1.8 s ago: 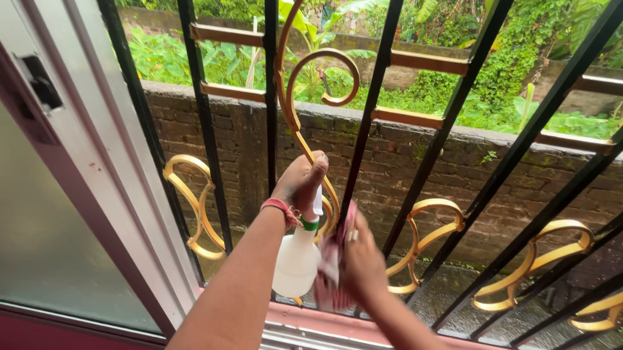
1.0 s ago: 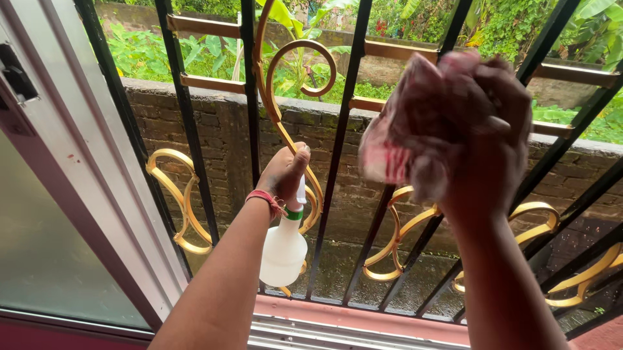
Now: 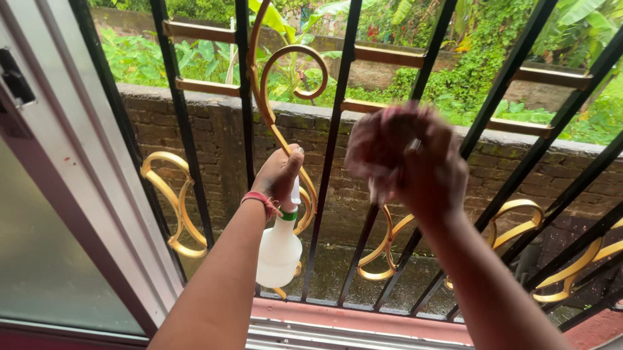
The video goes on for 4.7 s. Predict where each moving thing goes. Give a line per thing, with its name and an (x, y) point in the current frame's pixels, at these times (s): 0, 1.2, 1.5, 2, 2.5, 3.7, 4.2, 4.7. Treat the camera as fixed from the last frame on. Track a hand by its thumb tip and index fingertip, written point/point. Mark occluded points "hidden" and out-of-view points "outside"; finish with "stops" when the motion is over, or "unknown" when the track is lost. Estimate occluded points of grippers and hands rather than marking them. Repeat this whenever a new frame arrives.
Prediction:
red and white checked cloth: (385, 146) (322, 232) (338, 168) (325, 236) (320, 235) (338, 166) (323, 254) (328, 194)
right hand: (380, 155)/(417, 141) (333, 217)/(322, 210) (345, 167)/(333, 150) (341, 221)/(327, 214) (325, 218)/(312, 209) (333, 145)/(334, 139) (334, 230)/(319, 226) (368, 175)/(338, 166)

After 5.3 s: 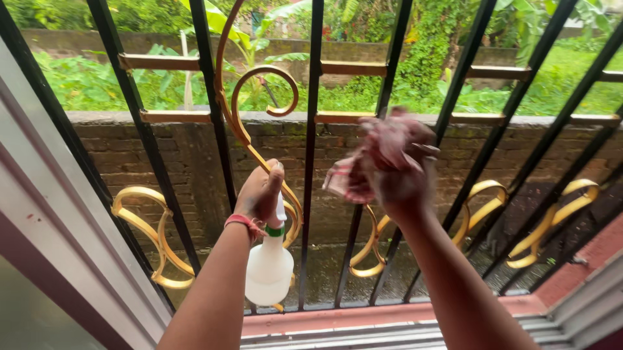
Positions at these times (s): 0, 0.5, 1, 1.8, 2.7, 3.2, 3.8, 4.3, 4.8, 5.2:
white spray bottle with green collar: (271, 259) (269, 262) (270, 262) (270, 257) (269, 252) (265, 267) (268, 263) (261, 266) (264, 261) (269, 274)
red and white checked cloth: (378, 156) (385, 173) (382, 174) (380, 177) (379, 178) (378, 181) (378, 178) (381, 183) (385, 183) (386, 180)
left hand: (280, 167)/(279, 182) (280, 166)/(280, 179) (281, 168)/(281, 174) (283, 168)/(289, 177) (283, 162)/(289, 168) (284, 168)/(288, 179) (284, 171)/(287, 184) (284, 174)/(281, 175) (292, 178)/(278, 171) (293, 238)/(260, 179)
right hand: (365, 150)/(377, 132) (355, 168)/(366, 166) (356, 167)/(370, 156) (349, 180)/(359, 169) (348, 183)/(360, 168) (350, 176)/(366, 151) (352, 180)/(364, 172) (363, 177)/(370, 173) (361, 180)/(374, 163) (359, 180)/(373, 163)

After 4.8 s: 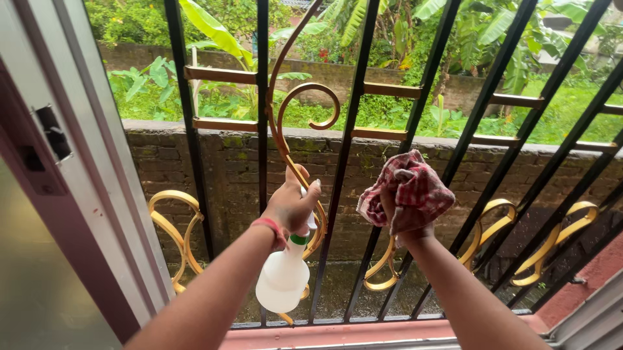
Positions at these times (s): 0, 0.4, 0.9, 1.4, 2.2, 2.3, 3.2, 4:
white spray bottle with green collar: (287, 264) (295, 277) (314, 263) (329, 309) (346, 268) (337, 282) (303, 265) (299, 265)
red and white checked cloth: (406, 192) (407, 190) (408, 190) (405, 195) (406, 195) (406, 198) (403, 196) (343, 124)
left hand: (319, 184)/(302, 177) (317, 242)/(289, 182) (302, 218)/(294, 199) (339, 255)/(326, 229) (356, 219)/(345, 194) (342, 223)/(330, 202) (300, 209)/(288, 196) (315, 231)/(303, 176)
right hand: (382, 189)/(395, 173) (380, 188)/(394, 172) (383, 190)/(395, 170) (383, 192)/(394, 175) (381, 195)/(395, 176) (382, 195)/(393, 178) (379, 192)/(383, 182) (333, 119)/(352, 99)

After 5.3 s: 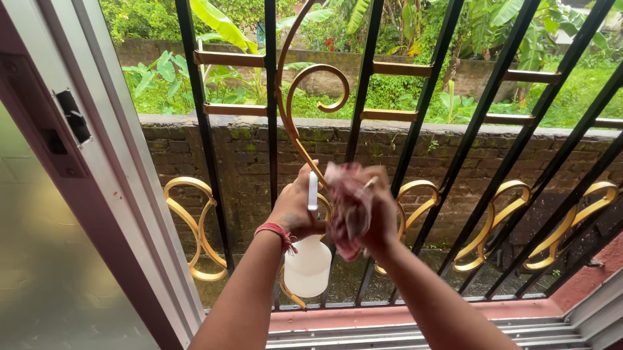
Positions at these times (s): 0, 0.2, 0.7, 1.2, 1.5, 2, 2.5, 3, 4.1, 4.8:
red and white checked cloth: (349, 207) (335, 154) (337, 215) (342, 184) (340, 247) (366, 170) (343, 262) (349, 183) (362, 132) (403, 111)
right hand: (349, 186)/(346, 185) (332, 148)/(338, 135) (333, 223)/(335, 195) (360, 176)/(343, 170) (347, 227)/(334, 226) (355, 156)/(354, 156) (342, 246)/(336, 237) (353, 165)/(341, 174) (358, 125)/(379, 103) (394, 114)/(411, 79)

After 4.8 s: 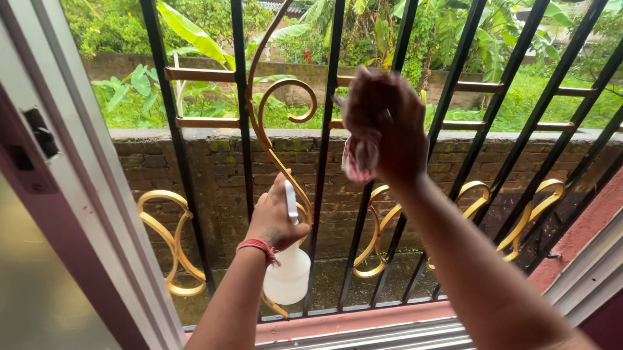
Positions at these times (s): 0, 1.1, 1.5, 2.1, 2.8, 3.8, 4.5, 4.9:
red and white checked cloth: (366, 122) (342, 249) (383, 184) (360, 195) (329, 184) (335, 187) (330, 264) (338, 205)
left hand: (306, 227)/(283, 168) (304, 227)/(286, 169) (304, 226)/(285, 167) (304, 226)/(285, 167) (306, 206)/(283, 166) (311, 202)/(285, 167) (307, 208)/(282, 168) (301, 209)/(283, 167)
right hand: (359, 124)/(371, 92) (348, 240)/(359, 239) (389, 156)/(394, 135) (358, 201)/(370, 188) (324, 166)/(321, 158) (324, 168)/(330, 155) (322, 262)/(313, 247) (335, 203)/(332, 184)

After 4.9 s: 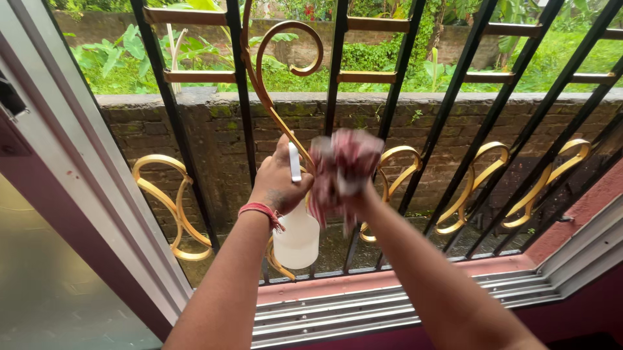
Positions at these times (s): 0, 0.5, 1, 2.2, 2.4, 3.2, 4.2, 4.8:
red and white checked cloth: (344, 173) (344, 163) (339, 211) (338, 204) (331, 186) (320, 170) (320, 183) (326, 202)
left hand: (305, 176)/(285, 132) (301, 177)/(283, 134) (302, 179)/(283, 134) (301, 176)/(282, 132) (301, 174)/(280, 132) (300, 175)/(283, 134) (296, 114)/(287, 129) (306, 144)/(307, 140)
right hand: (340, 171)/(338, 151) (338, 153)/(344, 141) (327, 194)/(331, 188) (317, 192)/(314, 181) (316, 170)/(312, 164) (307, 158)/(308, 147) (310, 174)/(312, 159) (322, 184)/(327, 172)

